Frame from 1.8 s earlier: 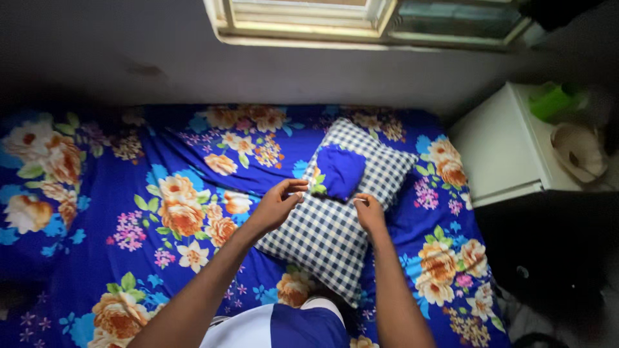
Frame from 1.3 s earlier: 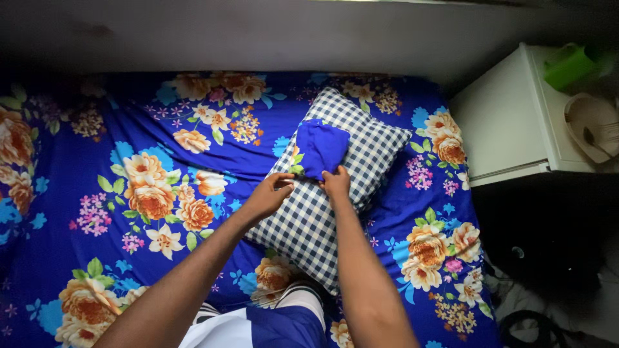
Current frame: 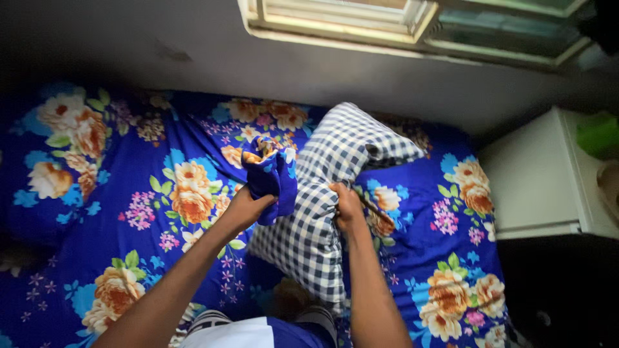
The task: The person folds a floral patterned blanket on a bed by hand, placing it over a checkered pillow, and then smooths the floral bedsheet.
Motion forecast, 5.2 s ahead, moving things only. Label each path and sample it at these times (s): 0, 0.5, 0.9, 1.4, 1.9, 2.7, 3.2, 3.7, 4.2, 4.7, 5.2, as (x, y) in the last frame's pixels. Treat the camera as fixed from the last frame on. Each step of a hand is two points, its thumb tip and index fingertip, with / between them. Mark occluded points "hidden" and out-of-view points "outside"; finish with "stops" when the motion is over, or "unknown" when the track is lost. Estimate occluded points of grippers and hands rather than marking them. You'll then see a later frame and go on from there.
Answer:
blue floral pillowcase: (270, 179) (232, 187) (218, 185) (205, 182) (199, 185) (187, 225) (189, 222) (173, 179) (161, 178) (197, 202) (228, 195)
checkered pillow: (319, 201) (159, 278) stops
left hand: (274, 198)/(272, 191) (235, 205)/(239, 195) (192, 174)/(227, 174) (168, 166)/(193, 158) (167, 163)/(188, 148) (191, 176)/(173, 145) (208, 162)/(224, 148) (127, 107)/(142, 82) (98, 93)/(122, 65) (178, 133)/(183, 114) (234, 201)/(236, 187)
right hand: (334, 186)/(327, 188) (291, 176)/(279, 177) (270, 171)/(266, 169) (269, 180)/(265, 175) (272, 162)/(275, 161) (260, 154)/(253, 151) (239, 156)/(231, 146) (237, 199)/(242, 193) (225, 203)/(235, 187) (253, 174)/(246, 177) (267, 154)/(258, 151)

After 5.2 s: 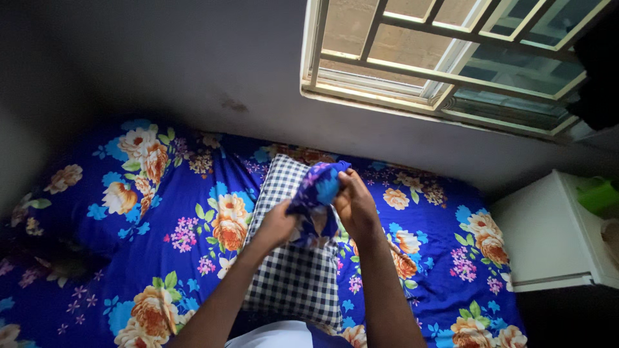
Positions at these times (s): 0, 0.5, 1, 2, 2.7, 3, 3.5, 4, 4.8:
blue floral pillowcase: (315, 203) (291, 204) (300, 215) (312, 229) (299, 223) (308, 213) (302, 137) (304, 223) (296, 229)
left hand: (301, 216)/(300, 206) (272, 173)/(286, 178) (294, 196)/(264, 172) (312, 208)/(304, 194) (303, 174)/(304, 167) (280, 185)/(281, 176) (197, 87)/(201, 90) (263, 234)/(257, 217) (234, 193)/(244, 194)
right hand: (343, 175)/(335, 172) (310, 204)/(313, 195) (329, 185)/(325, 187) (329, 183)/(326, 185) (313, 191)/(319, 176) (352, 168)/(351, 159) (416, 117)/(417, 102) (365, 220)/(356, 215) (337, 236)/(339, 240)

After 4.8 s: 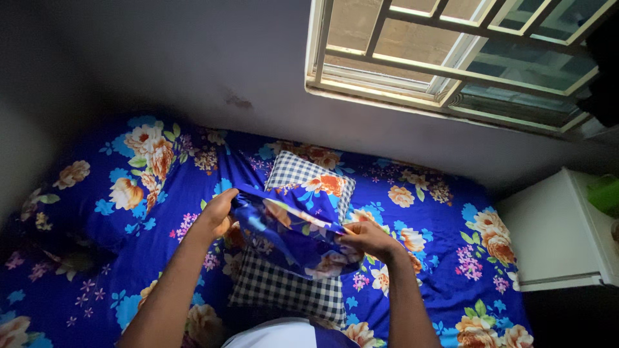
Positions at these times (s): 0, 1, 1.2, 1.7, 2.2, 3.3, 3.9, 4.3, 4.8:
left hand: (236, 190)/(246, 191) (246, 191)/(249, 189) (244, 182)/(252, 188) (255, 190)/(262, 193) (257, 194)/(243, 156) (257, 198)/(259, 176) (251, 200)/(261, 190) (255, 189)/(264, 186) (253, 207)/(258, 196)
right hand: (339, 235)/(342, 239) (338, 225)/(339, 212) (337, 231)/(337, 229) (357, 197)/(343, 199) (325, 241)/(322, 229) (332, 236)/(330, 229) (346, 210)/(339, 208) (334, 244)/(329, 228) (353, 209)/(341, 207)

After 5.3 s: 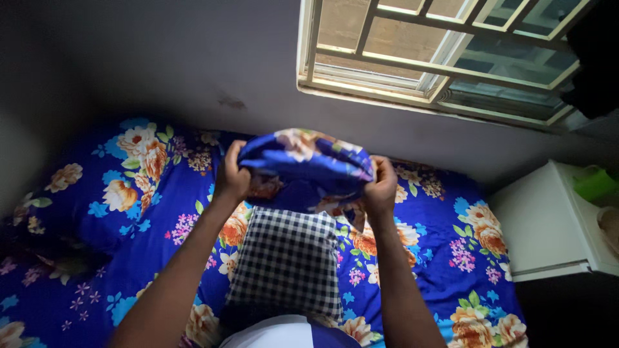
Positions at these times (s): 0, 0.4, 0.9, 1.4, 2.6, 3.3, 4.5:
blue floral pillowcase: (305, 172) (298, 226) (298, 234) (298, 234) (302, 229) (304, 219) (299, 243)
left hand: (244, 168)/(251, 150) (262, 246)/(263, 233) (262, 214)/(271, 216) (262, 229)/(263, 212) (261, 223)/(262, 205) (265, 213)/(268, 193) (265, 248)/(264, 244)
right hand: (364, 175)/(362, 163) (338, 235)/(336, 237) (334, 225)/(327, 219) (338, 237)/(332, 237) (342, 225)/(342, 219) (349, 215)/(353, 206) (331, 250)/(328, 246)

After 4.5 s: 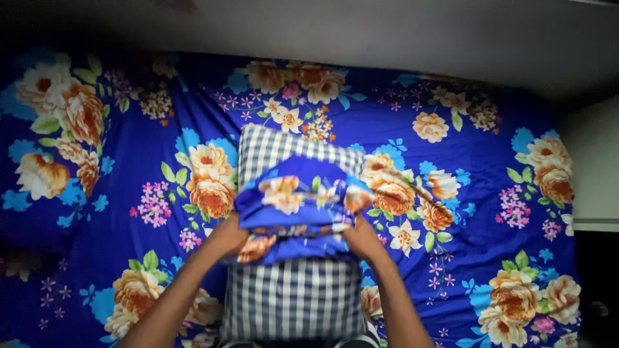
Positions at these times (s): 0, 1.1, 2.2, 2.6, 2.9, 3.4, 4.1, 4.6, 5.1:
blue floral pillowcase: (298, 211) (360, 70) (348, 131) (343, 128) (343, 124) (335, 113) (330, 125) (318, 124) (314, 116)
checkered pillow: (295, 263) (295, 263) (295, 263) (295, 263) (298, 200) (309, 199) (302, 208) (300, 203) (304, 202)
left hand: (254, 220)/(254, 211) (301, 71)/(298, 42) (296, 125)/(295, 102) (293, 123)/(288, 102) (298, 110)/(289, 93) (279, 97)/(286, 84) (285, 144)/(293, 118) (273, 152)/(274, 114) (351, 143)/(367, 115)
right hand: (340, 223)/(337, 214) (417, 92)/(430, 84) (369, 183)/(373, 164) (326, 169)/(338, 149) (270, 149)/(299, 124) (333, 156)/(337, 135) (306, 128)/(316, 117) (308, 151)/(311, 138) (331, 165)/(344, 152)

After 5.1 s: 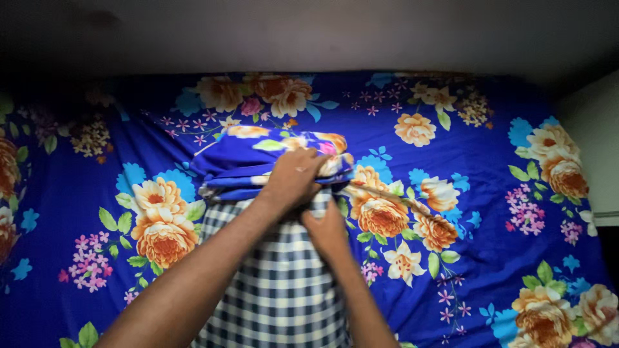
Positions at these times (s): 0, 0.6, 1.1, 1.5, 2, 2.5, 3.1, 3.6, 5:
blue floral pillowcase: (271, 162) (280, 159) (275, 154) (284, 163) (288, 142) (256, 148) (235, 173) (220, 180) (218, 171)
checkered pillow: (276, 259) (275, 250) (290, 244) (309, 247) (297, 239) (303, 242) (278, 249) (277, 270) (260, 251)
left hand: (316, 185)/(328, 153) (267, 211)/(265, 190) (236, 204)/(233, 188) (264, 208)/(261, 195) (238, 200)/(241, 188) (285, 234)/(270, 234) (250, 221)/(235, 215) (326, 201)/(325, 200) (223, 254)/(193, 223)
right hand: (301, 211)/(314, 194) (311, 176)/(309, 168) (313, 207)/(323, 190) (255, 215)/(284, 195) (309, 189)/(313, 171) (303, 188)/(308, 179) (288, 215)/(285, 206) (286, 219)/(289, 206) (280, 222)/(301, 198)

